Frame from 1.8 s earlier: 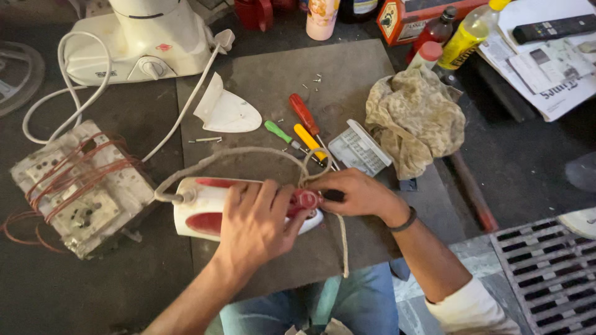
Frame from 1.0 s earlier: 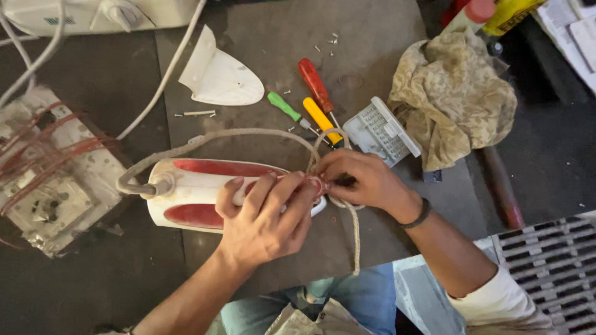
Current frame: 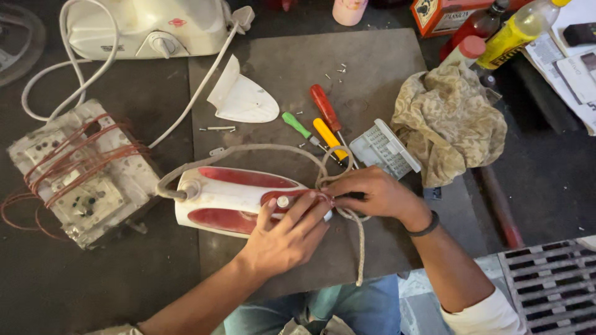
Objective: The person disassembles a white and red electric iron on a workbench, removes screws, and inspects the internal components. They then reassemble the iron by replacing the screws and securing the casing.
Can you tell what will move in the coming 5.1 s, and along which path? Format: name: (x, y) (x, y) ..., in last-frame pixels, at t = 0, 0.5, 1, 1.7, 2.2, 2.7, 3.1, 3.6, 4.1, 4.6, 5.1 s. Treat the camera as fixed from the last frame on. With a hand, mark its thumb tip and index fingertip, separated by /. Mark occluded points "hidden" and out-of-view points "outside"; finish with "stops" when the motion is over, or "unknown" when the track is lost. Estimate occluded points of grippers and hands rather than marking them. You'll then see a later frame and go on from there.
white and red electric iron: (250, 201) (251, 201) (249, 202) (254, 214) stops
green-handled screwdriver: (309, 136) (309, 136) (309, 136) (309, 136) (309, 136) (309, 136) (309, 145) (280, 143) stops
left hand: (314, 235)/(321, 223) (319, 229)/(325, 215) (321, 228)/(325, 217) (177, 184)/(163, 162) (186, 138)/(230, 143) (235, 166)/(246, 175) (236, 154)/(241, 167) (236, 147)/(238, 160) stops
right hand: (336, 205)/(327, 190) (337, 201)/(331, 191) (341, 205)/(330, 193) (349, 166)/(344, 156) (311, 155)/(304, 145) (297, 147)/(296, 140) (304, 145)/(311, 134) (292, 135)/(291, 126) (327, 137)/(328, 140) (317, 156)/(316, 150) (314, 173)/(311, 168)

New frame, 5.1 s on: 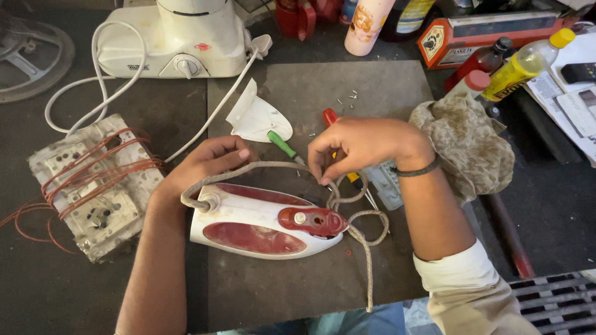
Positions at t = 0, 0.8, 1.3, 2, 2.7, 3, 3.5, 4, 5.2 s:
green-handled screwdriver: (294, 155) (294, 155) (294, 155) (294, 155) (285, 164) (280, 176) stops
small silver screw: (298, 173) (298, 173) hidden hidden hidden (282, 160) (289, 150) (317, 120) (348, 233)
left hand: (250, 153)/(251, 164) (244, 146)/(250, 155) (200, 114)/(211, 120) (205, 117)/(211, 118) (216, 123)/(222, 123) (215, 122)/(221, 122) (215, 123)/(221, 122) (207, 116)/(216, 115) (316, 271)/(329, 247)
right hand: (327, 183)/(323, 178) (332, 164)/(327, 159) (305, 168)/(293, 160) (301, 174)/(299, 167) (288, 160)/(284, 155) (288, 160)/(280, 150) (296, 152)/(286, 139) (326, 125)/(322, 115) (360, 231)/(358, 224)

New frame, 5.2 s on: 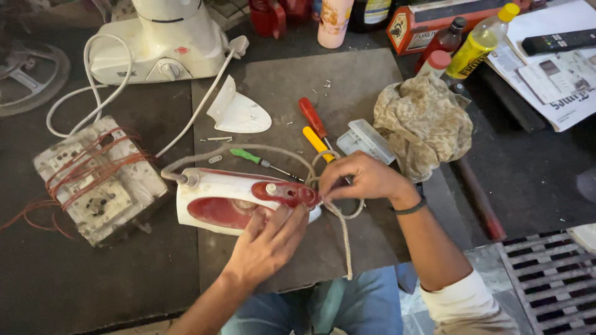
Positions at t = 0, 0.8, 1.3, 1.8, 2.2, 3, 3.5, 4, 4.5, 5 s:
green-handled screwdriver: (262, 161) (262, 161) (262, 161) (262, 161) (262, 161) (262, 161) (262, 161) (262, 161) (248, 155) (305, 102)
left hand: (292, 239)/(303, 216) (300, 231)/(308, 207) (300, 229)/(307, 207) (296, 231)/(300, 215) (296, 231)/(301, 208) (295, 230)/(297, 206) (301, 228)/(299, 221) (290, 224)/(283, 229) (282, 224)/(268, 226) (278, 228)/(266, 224)
right hand: (330, 200)/(327, 194) (328, 207)/(319, 201) (324, 207)/(320, 202) (325, 208)/(321, 200) (321, 215)/(315, 209) (315, 216)/(311, 210) (311, 225)/(315, 214) (308, 146)/(303, 151) (252, 171)/(258, 151) (315, 93)/(313, 96)

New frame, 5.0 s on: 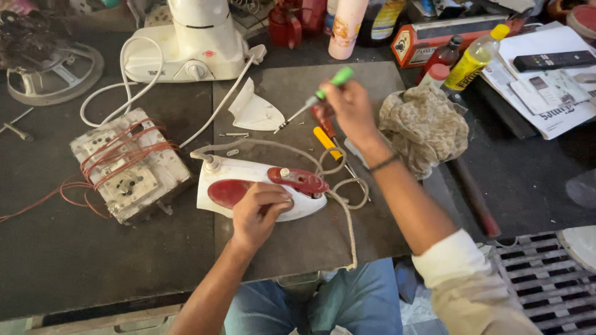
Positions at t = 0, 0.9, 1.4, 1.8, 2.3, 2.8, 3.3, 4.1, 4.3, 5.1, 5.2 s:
green-handled screwdriver: (317, 97) (340, 159) (342, 160) (344, 164) (369, 156) (374, 158) (364, 161) (358, 160) (356, 161) (349, 166) (346, 168)
small silver screw: hidden (287, 195) (288, 193) (287, 193) (321, 194) (329, 192) (326, 193) hidden hidden hidden hidden
left hand: (289, 203)/(280, 197) (286, 197)/(277, 193) (287, 198)/(279, 192) (288, 197)/(279, 191) (292, 203)/(283, 193) (312, 195)/(315, 175) (315, 188)/(302, 178) (316, 179)/(303, 171) (317, 180)/(303, 169) (315, 181)/(299, 176) (312, 181)/(299, 176)
right hand: (326, 89)/(323, 93) (353, 153)/(349, 146) (355, 155)/(352, 148) (358, 162)/(354, 157) (379, 148)/(372, 145) (384, 150)/(381, 148) (368, 155)/(367, 153) (352, 161)/(356, 158) (352, 160)/(354, 157) (341, 169)/(346, 164) (339, 172)/(343, 166)

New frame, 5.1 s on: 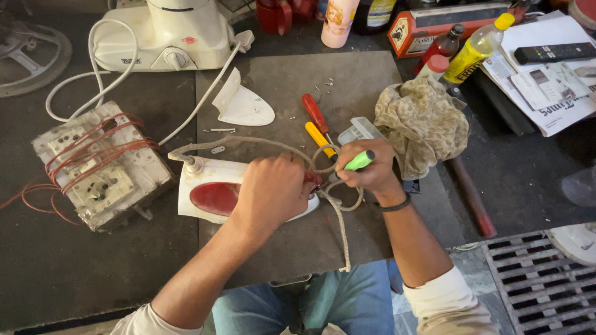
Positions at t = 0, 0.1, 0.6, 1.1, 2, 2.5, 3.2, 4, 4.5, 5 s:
green-handled screwdriver: (346, 168) (343, 171) (333, 175) (327, 174) (322, 170) (331, 176) (324, 173) (327, 180) (328, 181) (331, 175)
left hand: (308, 185)/(291, 179) (305, 185)/(291, 179) (307, 186)/(294, 181) (303, 189)/(306, 173) (334, 186)/(338, 157) (337, 191)/(336, 168) (335, 187)/(331, 165) (309, 179)/(326, 155) (305, 192)/(298, 182) (314, 193)/(300, 181)
right hand: (337, 173)/(342, 166) (334, 177)/(340, 169) (319, 188)/(332, 173) (306, 186)/(333, 176) (323, 186)/(315, 167) (316, 200)/(311, 166) (324, 191)/(311, 167) (317, 203)/(323, 186) (316, 202)/(326, 183) (323, 190)/(325, 147)

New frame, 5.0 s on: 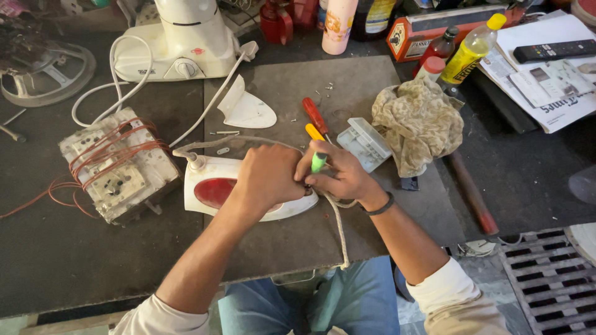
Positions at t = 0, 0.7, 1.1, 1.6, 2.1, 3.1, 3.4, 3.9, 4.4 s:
right hand: (310, 181)/(310, 140) (311, 177)/(301, 154) (316, 180)/(312, 168) (314, 181)/(300, 159) (320, 168)/(328, 167) (325, 183)/(327, 178) (322, 177)/(325, 174) (330, 178)/(329, 174) (318, 183)/(321, 176)

